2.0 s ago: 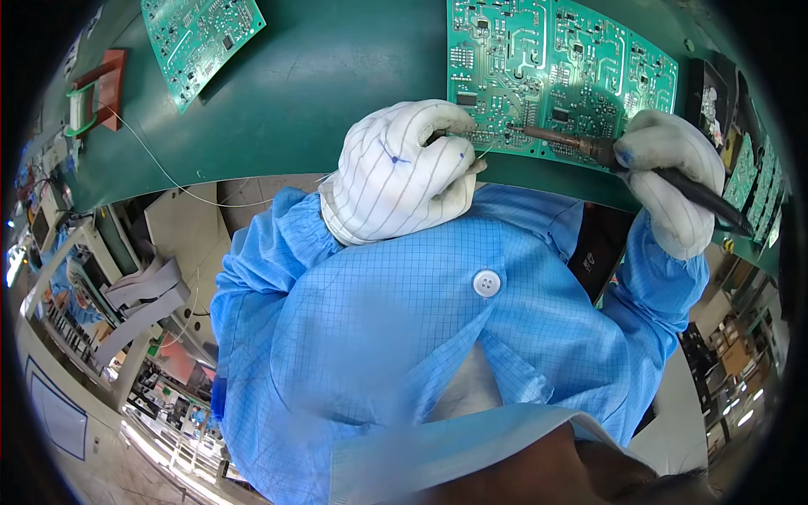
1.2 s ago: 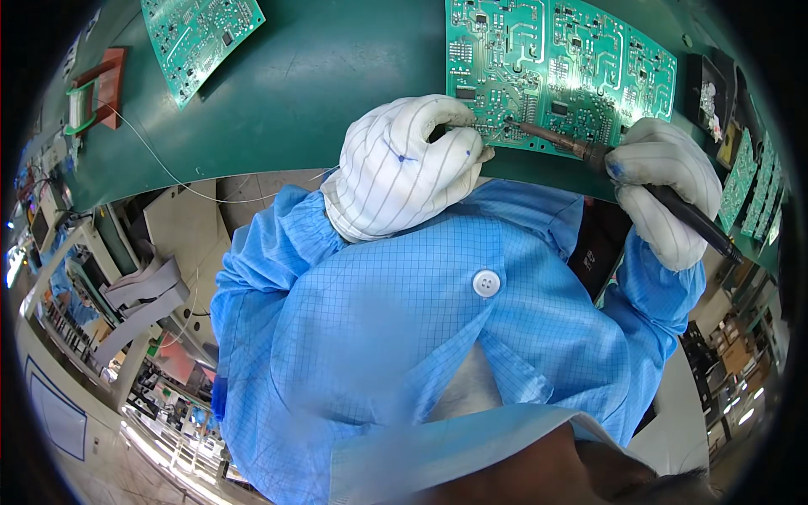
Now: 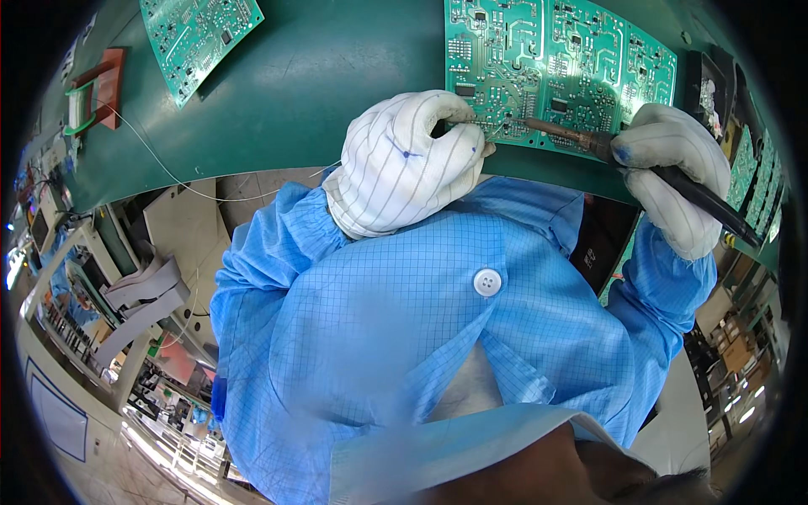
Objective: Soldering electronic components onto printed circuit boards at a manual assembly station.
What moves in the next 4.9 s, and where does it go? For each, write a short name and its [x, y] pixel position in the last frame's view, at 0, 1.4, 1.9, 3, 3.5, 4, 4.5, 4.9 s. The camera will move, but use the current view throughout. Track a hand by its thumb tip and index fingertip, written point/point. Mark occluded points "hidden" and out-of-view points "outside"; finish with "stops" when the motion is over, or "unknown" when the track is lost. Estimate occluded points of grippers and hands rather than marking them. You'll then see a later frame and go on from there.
soldering iron: [631, 155] [603, 204] [649, 197] [578, 195] [580, 196] [587, 197] [587, 195] [703, 180]
solder wire: [492, 136] [497, 144] [470, 150] [469, 142] [468, 149] [479, 144] [477, 143] [470, 140]
left hand: [474, 154]/[474, 135] [476, 162]/[472, 145] [459, 161]/[445, 150] [456, 156]/[449, 141] [451, 161]/[449, 144] [457, 162]/[458, 146] [460, 159]/[454, 143] [454, 150]/[453, 137]
right hand: [631, 185]/[627, 153] [600, 242]/[608, 212] [652, 220]/[654, 200] [576, 238]/[582, 203] [581, 241]/[586, 203] [590, 242]/[595, 207] [587, 241]/[591, 204] [706, 201]/[716, 187]

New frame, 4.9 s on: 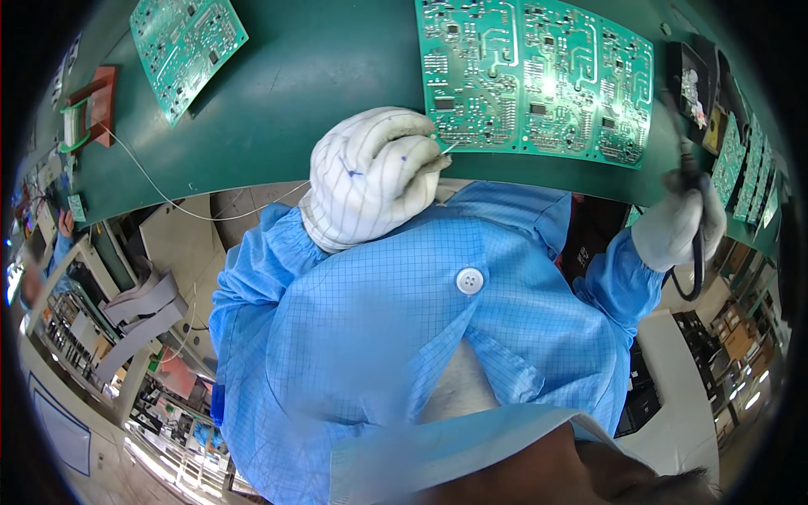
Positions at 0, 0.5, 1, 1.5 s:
soldering iron: [688, 170] [707, 154] [682, 140] [679, 135]
solder wire: [449, 148] [392, 70] outside outside
large three-section circuit board panel: [553, 78] [553, 78] [527, 69] [516, 61]
left hand: [435, 158]/[432, 146] [380, 105]/[375, 94] [371, 32]/[350, 23] [342, 28]/[317, 27]
right hand: [692, 192]/[701, 177] [696, 160]/[697, 146] [643, 141]/[670, 138] [642, 137]/[677, 136]

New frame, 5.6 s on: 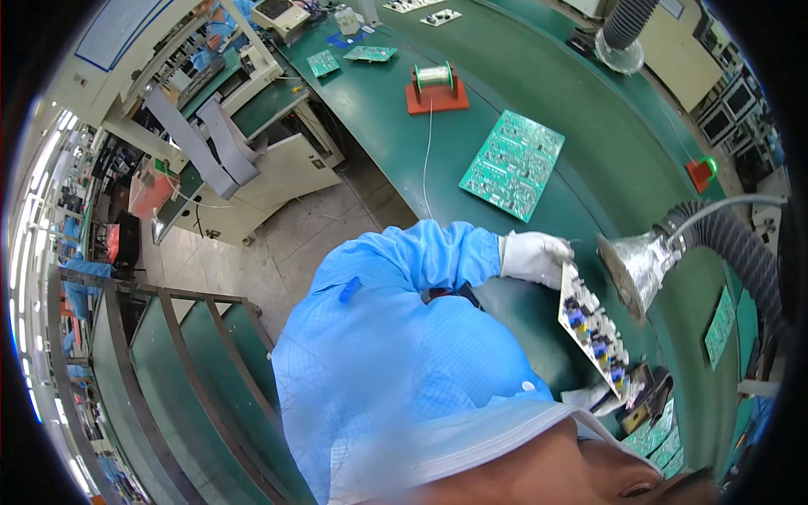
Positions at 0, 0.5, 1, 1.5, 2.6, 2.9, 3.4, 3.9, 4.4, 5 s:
soldering iron: hidden [616, 383] [595, 405] [600, 397] [607, 362] [609, 365] [611, 364] [604, 358] [595, 354] [604, 350]
solder wire: [569, 241] [557, 251] [552, 266] [542, 281] [560, 270] [559, 271] [560, 272] [535, 256] [488, 41] [559, 113]
large three-section circuit board panel: [593, 331] [574, 327] [567, 335] [565, 361] [570, 358] [570, 359] [570, 363] [549, 354] [534, 83] [563, 81]
left hand: [568, 253]/[571, 259] [550, 252]/[557, 262] [544, 288]/[544, 288] [540, 289]/[545, 297] [545, 282]/[552, 287] [549, 283]/[552, 292] [550, 285]/[551, 293] [514, 278]/[523, 276] [518, 69]/[514, 61] [553, 64]/[547, 63]

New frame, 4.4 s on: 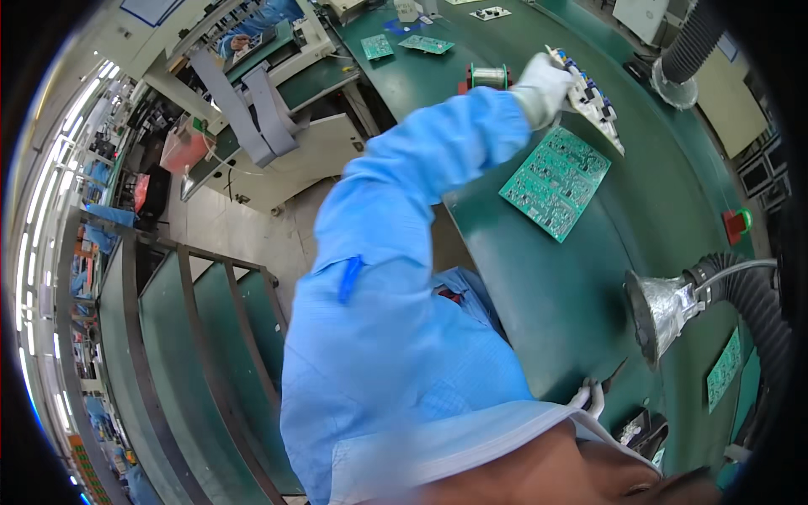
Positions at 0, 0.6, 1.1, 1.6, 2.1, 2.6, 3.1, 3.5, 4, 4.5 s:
soldering iron: [601, 389] [610, 386] hidden hidden hidden hidden [601, 430] [600, 435] [602, 430] [592, 434]
solder wire: [548, 50] [608, 136] [402, 160] [341, 58] [338, 58] [387, 106] [595, 311] [604, 302] [600, 298] [525, 260]
large three-section circuit board panel: [588, 101] [615, 102] [588, 94] stops
small single circuit board: [376, 47] [376, 47] [376, 47] [376, 47] [365, 54] [408, 31] [568, 391] [584, 384] [581, 381] [572, 338]
left hand: [575, 84]/[572, 76] [609, 86]/[603, 84] [383, 58]/[372, 63] [380, 69]/[369, 67] [372, 63]/[371, 62] [364, 50]/[364, 41] [562, 347]/[560, 330] [580, 334]/[572, 320] [578, 329]/[569, 314] [576, 308]/[580, 301]
right hand: [588, 388]/[596, 380] [588, 398]/[597, 392] [584, 400]/[591, 396] [579, 410]/[585, 410] [583, 406]/[591, 405] [584, 401]/[594, 397] [586, 439]/[601, 437] [585, 437]/[604, 440] [584, 430]/[604, 432] [580, 431]/[598, 438]

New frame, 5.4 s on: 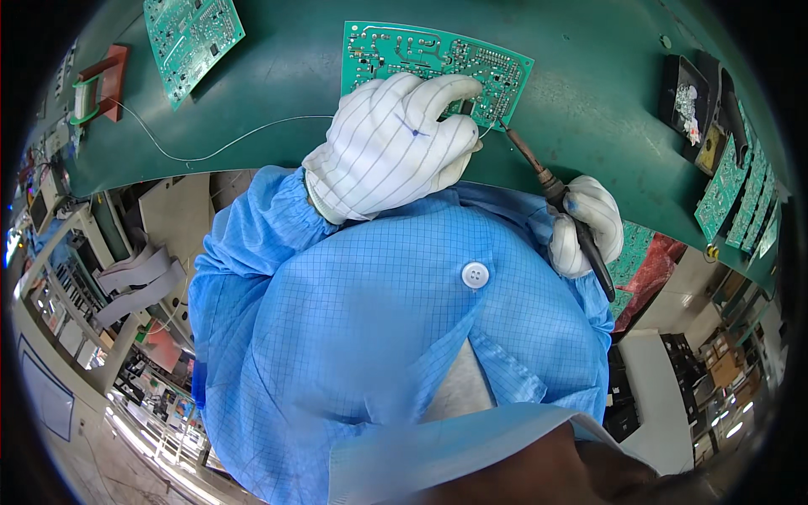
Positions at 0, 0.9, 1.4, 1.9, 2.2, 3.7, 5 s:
soldering iron: [561, 199] [558, 198] [652, 202] [573, 202] [561, 201] [737, 112] hidden
solder wire: [485, 131] [486, 127] [424, 120] [281, 109] [460, 91] hidden [202, 113]
small single circuit board: [436, 68] [436, 68] [435, 70] [456, 64] [456, 68] [224, 123] [250, 154]
left hand: [455, 140]/[448, 134] [456, 133]/[451, 124] [420, 139]/[391, 128] [444, 116]/[426, 83] [456, 128]/[433, 89] [125, 20]/[116, 35] [231, 140]/[205, 135]
right hand: [552, 217]/[572, 200] [549, 214]/[572, 199] [648, 206]/[663, 196] [569, 205]/[585, 200] [562, 206]/[576, 199] unknown

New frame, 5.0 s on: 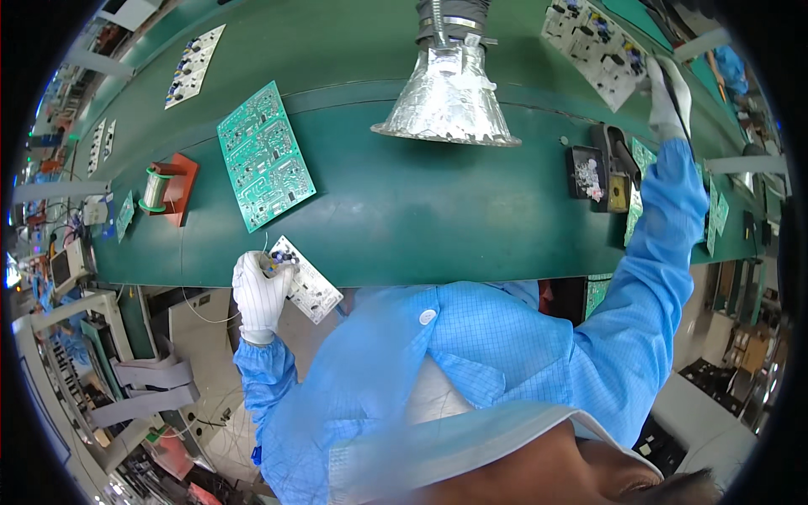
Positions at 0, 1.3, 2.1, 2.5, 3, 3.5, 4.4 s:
soldering iron: [669, 91] [579, 285] [576, 222] [545, 201] [542, 216] [537, 209] [529, 224]
solder wire: [265, 241] hidden outside outside [232, 323] [115, 318] hidden
small single circuit board: [303, 279] [317, 39] [299, 47] [299, 47] [299, 47] [299, 47] hidden
large three-section circuit board panel: [596, 48] [551, 212] [482, 233] [457, 218] [426, 226] stops
left hand: [287, 267]/[267, 259] [263, 19]/[253, 24] outside unknown
right hand: [646, 62]/[647, 59] [547, 281]/[567, 274] [562, 207]/[570, 198] [531, 194]/[539, 180] [524, 208]/[534, 192] [518, 204]/[528, 187] [511, 222]/[516, 206]

